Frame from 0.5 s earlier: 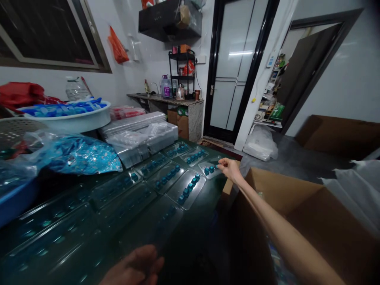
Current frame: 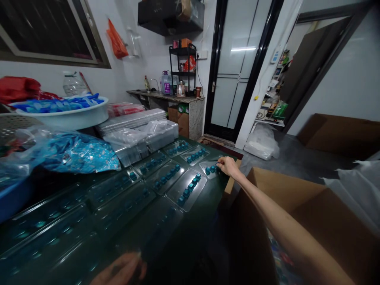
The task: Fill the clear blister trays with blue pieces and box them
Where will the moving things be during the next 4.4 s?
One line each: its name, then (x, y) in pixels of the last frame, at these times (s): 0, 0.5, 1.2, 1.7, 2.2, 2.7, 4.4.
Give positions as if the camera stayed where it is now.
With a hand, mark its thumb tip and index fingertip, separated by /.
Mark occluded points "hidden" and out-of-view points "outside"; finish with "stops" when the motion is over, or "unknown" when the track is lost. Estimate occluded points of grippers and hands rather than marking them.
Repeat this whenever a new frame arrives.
small blue plastic piece: hidden (142, 254) (129, 265) outside (120, 280) (127, 269) (225, 162)
right hand: (217, 163)/(219, 163) (216, 166)/(216, 161) (138, 270)/(131, 262) outside/(116, 279) (126, 284)/outside (134, 274)/(131, 276) (223, 159)/(224, 158)

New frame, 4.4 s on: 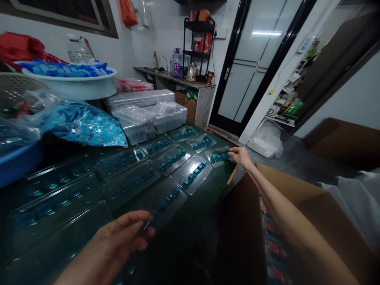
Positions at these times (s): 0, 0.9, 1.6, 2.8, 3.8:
small blue plastic piece: (145, 226) (137, 225) (121, 262) (144, 246) (236, 153)
left hand: (149, 226)/(150, 214) (138, 230)/(146, 213) (113, 255)/(134, 258) (148, 251)/(161, 235) (178, 200)/(178, 197)
right hand: (229, 150)/(230, 150) (216, 160)/(219, 152) (133, 264)/(130, 259) (156, 250)/(150, 245) (234, 151)/(234, 152)

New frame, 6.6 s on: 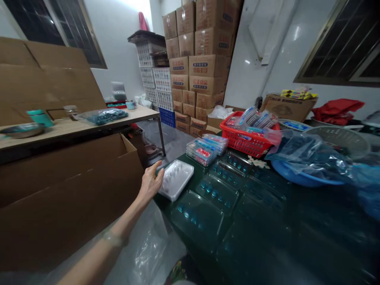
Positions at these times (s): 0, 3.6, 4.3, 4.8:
stack of clear stationery trays: (215, 145) (212, 138) (205, 129) (203, 122)
clear stationery tray with red card and pen: (216, 139) (214, 134) (207, 125) (205, 115)
left hand: (163, 169)/(163, 162) (210, 131)/(210, 135) (201, 124)/(203, 124) (196, 114)/(198, 113)

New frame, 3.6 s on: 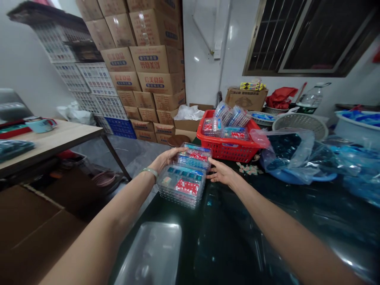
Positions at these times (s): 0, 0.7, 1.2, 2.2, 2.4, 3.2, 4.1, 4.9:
stack of clear stationery trays: (194, 160) (182, 152) (178, 147) hidden hidden hidden hidden hidden
clear stationery tray with red card and pen: (195, 153) (183, 144) (178, 133) hidden hidden hidden hidden hidden
left hand: (188, 149)/(189, 153) (173, 143)/(175, 141) (163, 134)/(166, 130) unknown
right hand: (208, 158)/(206, 164) (199, 149)/(194, 153) (203, 134)/(194, 142) outside outside unknown

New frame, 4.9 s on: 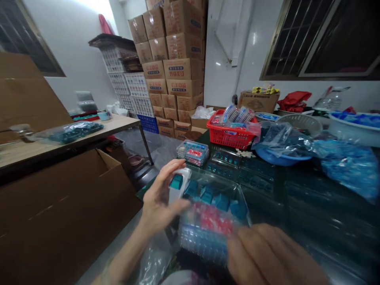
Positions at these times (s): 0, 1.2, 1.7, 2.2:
clear stationery tray with red card and pen: (211, 218) (211, 218) (220, 203) (176, 159)
clear blister tray with blue pieces: (208, 198) (219, 214) (218, 198) (173, 156)
left hand: (194, 201)/(178, 162) (218, 241)/(226, 195) (213, 225)/(226, 187) (178, 173)/(183, 144)

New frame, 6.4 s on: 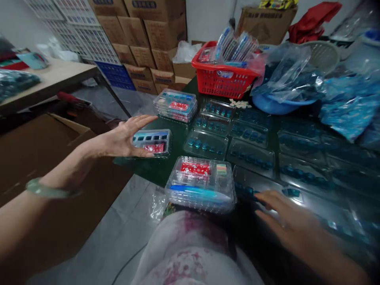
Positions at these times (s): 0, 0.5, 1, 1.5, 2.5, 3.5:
clear blister tray with blue pieces: (205, 146) (205, 146) (208, 142) (205, 135) (210, 137) (152, 125)
left hand: (153, 154)/(158, 120) (185, 153)/(198, 142) (189, 146)/(188, 149) (191, 137)/(190, 141) unknown
right hand: (261, 211)/(255, 196) (268, 220)/(256, 212) (224, 155)/(221, 156) (220, 150)/(220, 154) (244, 176)/(246, 186) (264, 195)/(279, 176)

